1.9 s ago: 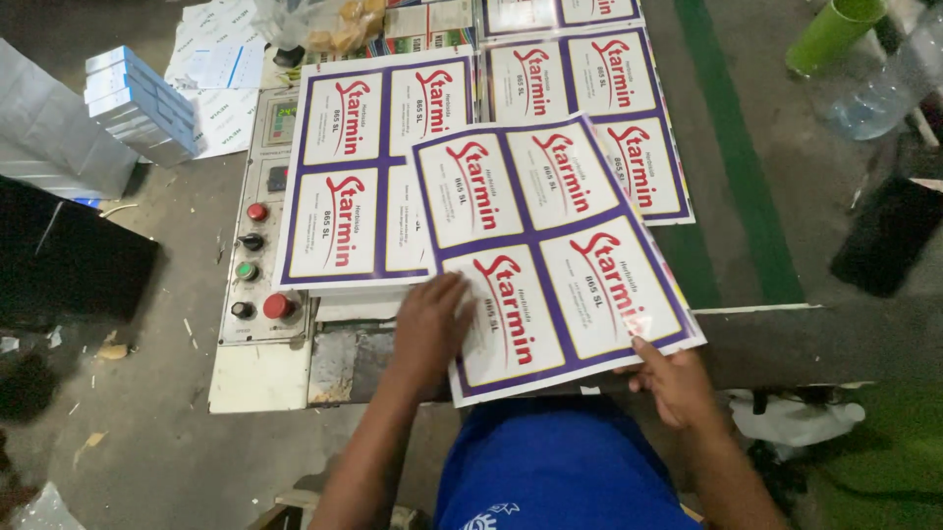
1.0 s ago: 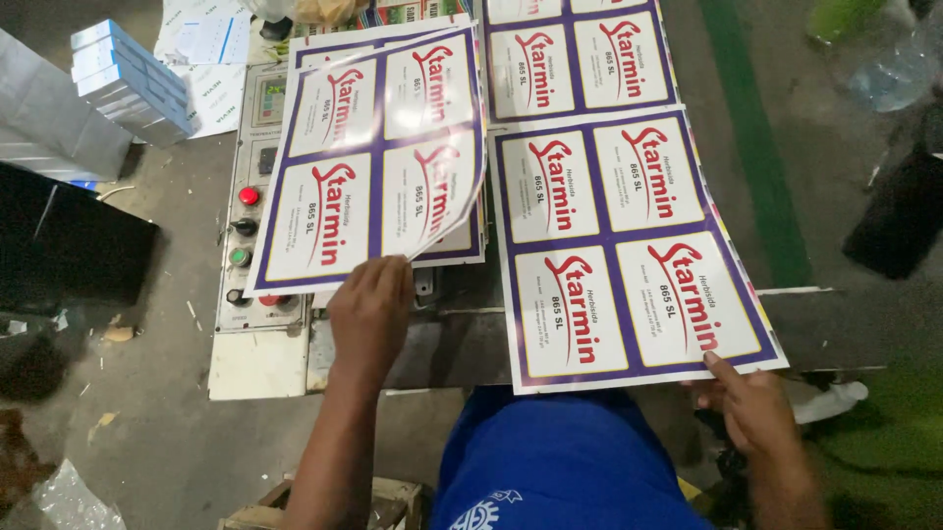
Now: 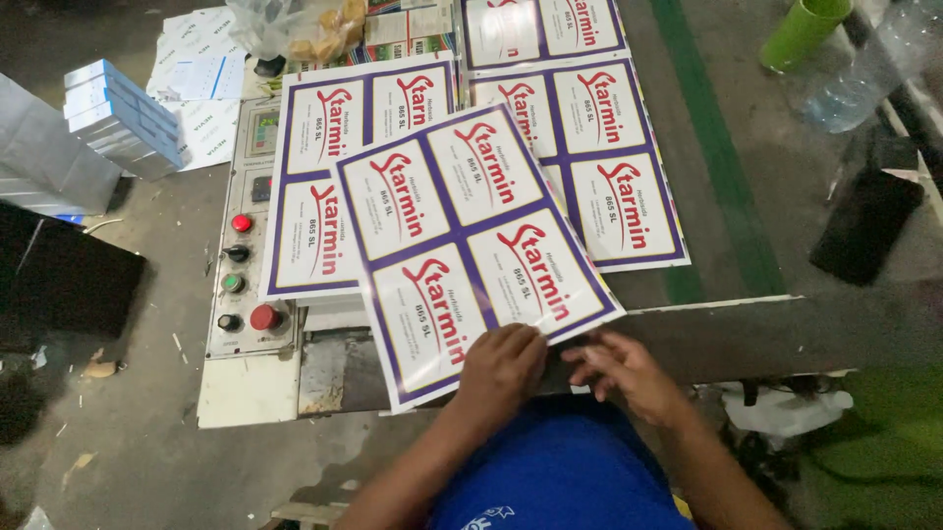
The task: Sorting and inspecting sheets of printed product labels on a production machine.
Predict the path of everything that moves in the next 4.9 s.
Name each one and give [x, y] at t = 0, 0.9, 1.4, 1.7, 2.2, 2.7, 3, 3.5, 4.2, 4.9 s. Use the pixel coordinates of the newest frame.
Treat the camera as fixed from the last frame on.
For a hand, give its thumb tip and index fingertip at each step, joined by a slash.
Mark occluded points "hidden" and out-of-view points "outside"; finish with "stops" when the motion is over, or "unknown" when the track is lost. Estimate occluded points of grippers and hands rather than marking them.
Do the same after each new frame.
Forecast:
Starmin label sheet: [463, 244] [607, 251] [587, 248] [578, 219] [532, 60] stops
Starmin label sheet: [346, 135] [346, 135] [360, 167] [363, 167] [393, 205] [473, 256] [551, 252] [598, 250] [571, 200] [538, 54]
Starmin label sheet: hidden hidden [425, 244] [425, 244] [425, 244] [425, 244] [425, 244] [366, 184] [386, 213] [475, 257]
left hand: [542, 358]/[540, 340] [398, 290]/[389, 278] [366, 258]/[356, 261] [356, 259]/[350, 255] [473, 329]/[473, 309] [468, 321]/[462, 305] [407, 307]/[390, 277] [374, 281]/[369, 275] [416, 314]/[410, 307] [513, 338]/[503, 321]
right hand: [594, 351]/[579, 338] [706, 368]/[698, 363] [682, 363]/[674, 359] [663, 325]/[657, 320] [605, 338]/[594, 325] [614, 343]/[604, 341] [681, 351]/[670, 348] [715, 367]/[707, 360] [673, 312]/[663, 308] [597, 346]/[587, 342]

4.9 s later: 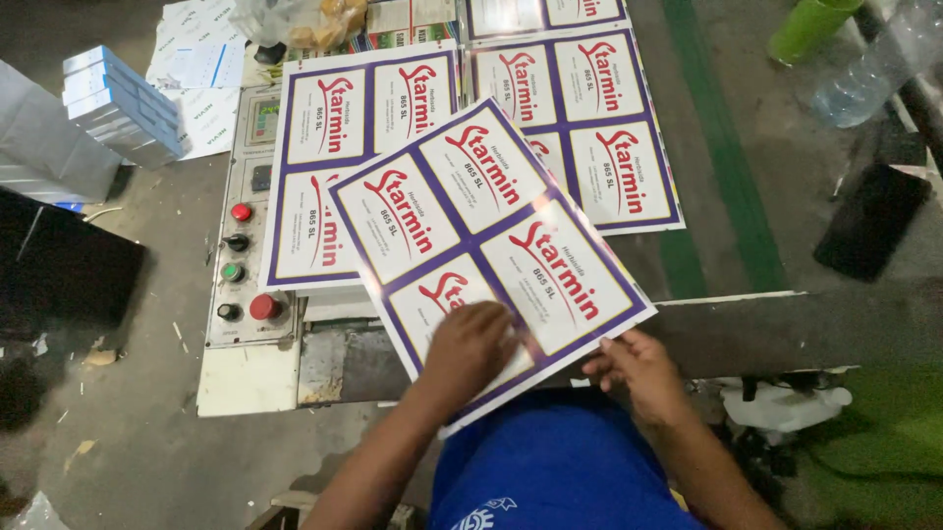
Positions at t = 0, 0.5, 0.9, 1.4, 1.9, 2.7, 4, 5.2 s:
Starmin label sheet: [480, 253] [594, 252] [622, 251] [590, 218] [549, 58] [549, 58] [549, 58] hidden
Starmin label sheet: [354, 135] [354, 135] [354, 135] [371, 163] [426, 219] [568, 244] outside outside
Starmin label sheet: hidden hidden hidden [436, 243] [436, 243] [436, 243] [403, 214] [606, 258]
Starmin label sheet: hidden hidden hidden hidden hidden hidden [348, 89] [367, 156]
left hand: [517, 336]/[507, 319] [395, 286]/[384, 262] [389, 282]/[382, 263] [369, 258]/[365, 255] [477, 327]/[473, 323] [410, 284]/[396, 255] [440, 308]/[436, 302] [401, 266]/[394, 258]
right hand: [601, 345]/[591, 340] [712, 359]/[702, 351] [727, 373]/[718, 366] [671, 332]/[663, 325] [622, 332]/[611, 319] [686, 352]/[677, 346] [653, 333]/[642, 321] [719, 365]/[712, 357]

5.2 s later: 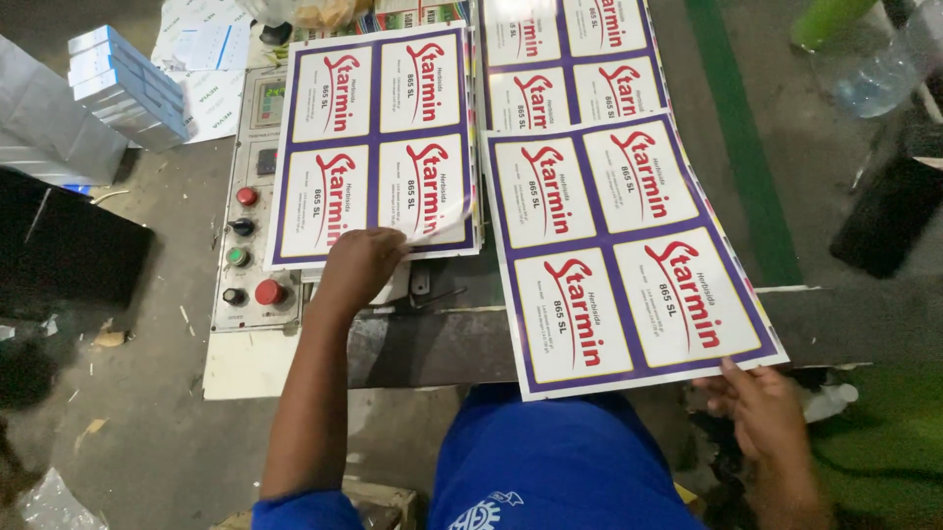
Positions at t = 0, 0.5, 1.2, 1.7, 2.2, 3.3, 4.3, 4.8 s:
Starmin label sheet: [616, 250] [609, 239] [605, 143] [605, 143] [605, 143] [605, 143] [605, 143] hidden
Starmin label sheet: [376, 141] [383, 167] [422, 221] [500, 263] [617, 257] [599, 197] outside outside
Starmin label sheet: hidden [357, 64] [357, 64] [357, 64] [357, 64] [369, 136] [460, 228] [613, 216]
Starmin label sheet: hidden hidden hidden hidden hidden [428, 204] [428, 204] [389, 169]
left hand: [407, 254]/[400, 246] [416, 267]/[410, 263] [487, 320]/[486, 307] [519, 336]/[518, 319] [418, 266]/[405, 250] [335, 223]/[332, 219] [543, 348]/[541, 320] [438, 293]/[424, 257]
right hand: [724, 361]/[717, 354] [709, 361]/[702, 354] [648, 329]/[638, 315] [624, 343]/[613, 337] [733, 363]/[722, 361] [682, 303]/[677, 296] [564, 324]/[552, 321] [710, 345]/[705, 334]

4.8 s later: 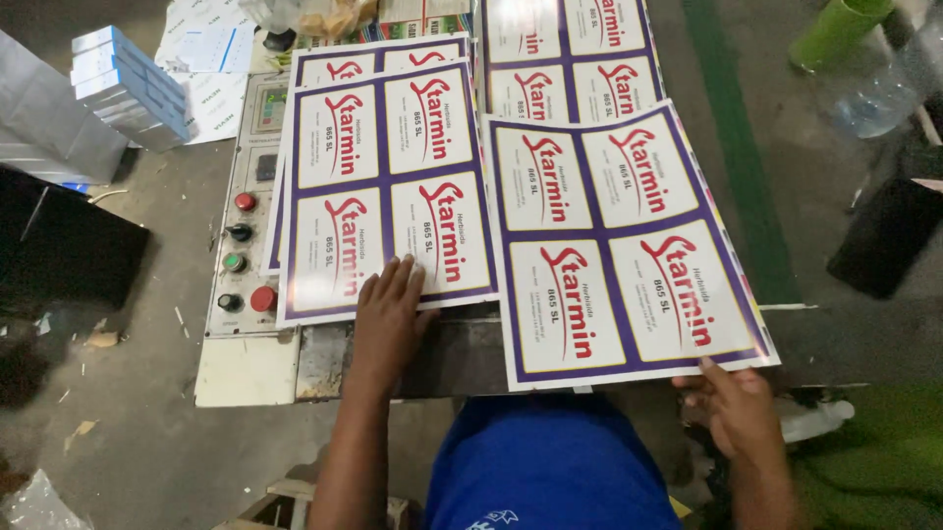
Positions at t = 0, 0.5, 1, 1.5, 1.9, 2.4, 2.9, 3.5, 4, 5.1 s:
Starmin label sheet: [610, 241] [599, 244] [591, 179] [591, 179] [591, 179] [591, 179] [591, 179] [591, 179] [591, 179] hidden
Starmin label sheet: [386, 185] [364, 151] [364, 162] [446, 252] [460, 273] [384, 284] [288, 179] [371, 211] [363, 232] [588, 271]
Starmin label sheet: hidden hidden hidden hidden hidden [567, 285] [620, 243] [606, 204] [578, 132] [570, 28]
left hand: [434, 309]/[420, 272] [405, 292]/[392, 258] [408, 293]/[392, 260] [509, 347]/[501, 347] [541, 358]/[537, 351] [294, 293]/[292, 293] [153, 266]/[150, 271] [323, 309]/[319, 294] [391, 323]/[388, 305] [451, 284]/[427, 254]
right hand: [705, 362]/[700, 351] [687, 359]/[680, 351] [670, 325]/[662, 309] [574, 353]/[565, 328] [573, 350]/[564, 329] [665, 345]/[659, 334] [747, 364]/[742, 357] [696, 312]/[691, 306] [652, 219]/[645, 216] [706, 349]/[702, 343]

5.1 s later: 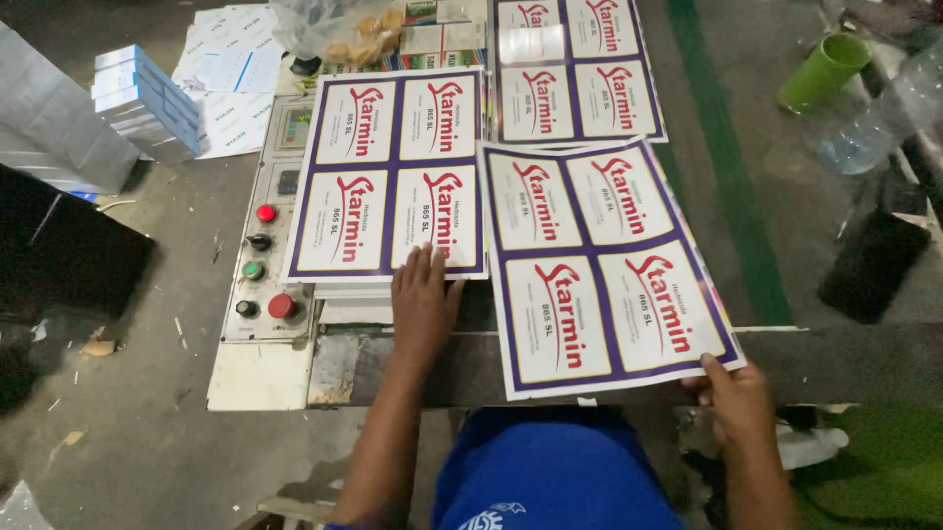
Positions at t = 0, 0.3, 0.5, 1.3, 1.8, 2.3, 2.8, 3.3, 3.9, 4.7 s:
Starmin label sheet: [598, 259] [606, 234] [598, 205] [637, 29] [637, 29] [637, 29] [637, 29] [637, 29] [637, 29] hidden
Starmin label sheet: [393, 168] [393, 168] [397, 162] [397, 157] [504, 252] [632, 246] [612, 199] [604, 165] [626, 30] [626, 30]
Starmin label sheet: hidden hidden hidden [458, 160] [458, 160] [458, 160] [463, 178] [470, 194] [559, 238] [638, 238]
Starmin label sheet: hidden hidden hidden hidden hidden hidden [415, 80] [415, 80] [415, 80] [414, 165]
left hand: [462, 281]/[441, 251] [441, 279]/[431, 257] [422, 269]/[424, 266] [391, 231]/[384, 233] [572, 367]/[569, 338] [453, 299]/[445, 270] [445, 287]/[440, 278] [442, 293]/[438, 283] [570, 364]/[571, 337] [432, 272]/[429, 270]
right hand: [704, 356]/[701, 350] [701, 334]/[699, 327] [687, 295]/[684, 290] [626, 326]/[621, 307] [577, 341]/[567, 336] [707, 350]/[700, 343] [670, 295]/[664, 290] [656, 244]/[650, 242] [587, 352]/[575, 347] [706, 359]/[700, 350]

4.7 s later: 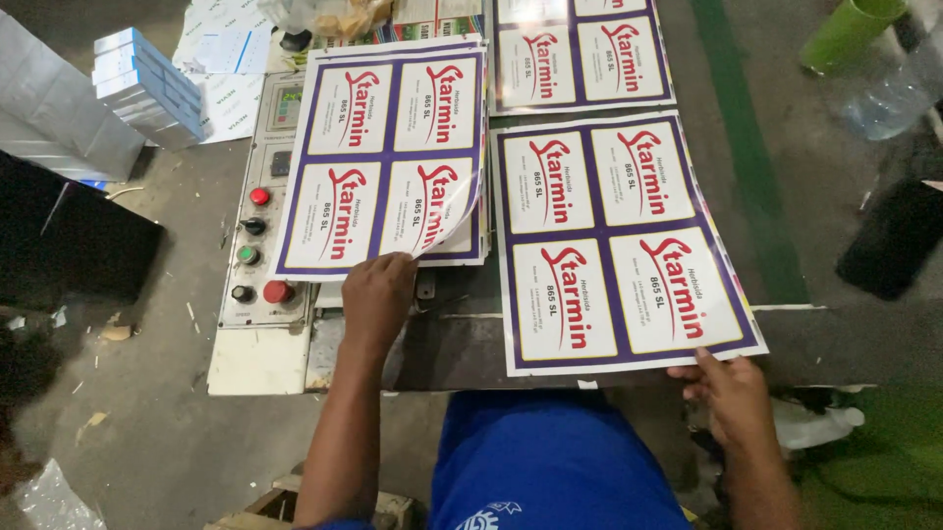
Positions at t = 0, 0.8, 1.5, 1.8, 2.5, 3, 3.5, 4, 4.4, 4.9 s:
Starmin label sheet: [613, 236] [590, 65] [590, 65] [590, 65] [590, 65] [590, 65] hidden hidden hidden hidden
Starmin label sheet: [389, 159] [468, 240] [584, 255] [632, 256] [603, 215] [599, 79] stops
Starmin label sheet: hidden [385, 127] [385, 127] [400, 156] [433, 208] [502, 263] [572, 255] [636, 262] [624, 252] [612, 219]
Starmin label sheet: hidden hidden hidden hidden [384, 141] [384, 141] [384, 141] [399, 151] [407, 174] [424, 225]
left hand: [415, 268]/[412, 265] [529, 341]/[527, 327] [424, 276]/[411, 241] [407, 265]/[402, 254] [439, 291]/[434, 286] [567, 372]/[563, 356] [447, 258]/[438, 240] [413, 248]/[410, 240] [434, 275]/[430, 269] [468, 308]/[464, 300]
right hand: [701, 351]/[696, 341] [614, 347]/[603, 329] [696, 360]/[687, 353] [730, 374]/[720, 365] [680, 326]/[673, 318] [599, 368]/[586, 351] [678, 364]/[668, 358] [737, 384]/[728, 375] [708, 379]/[701, 370] [690, 336]/[681, 326]

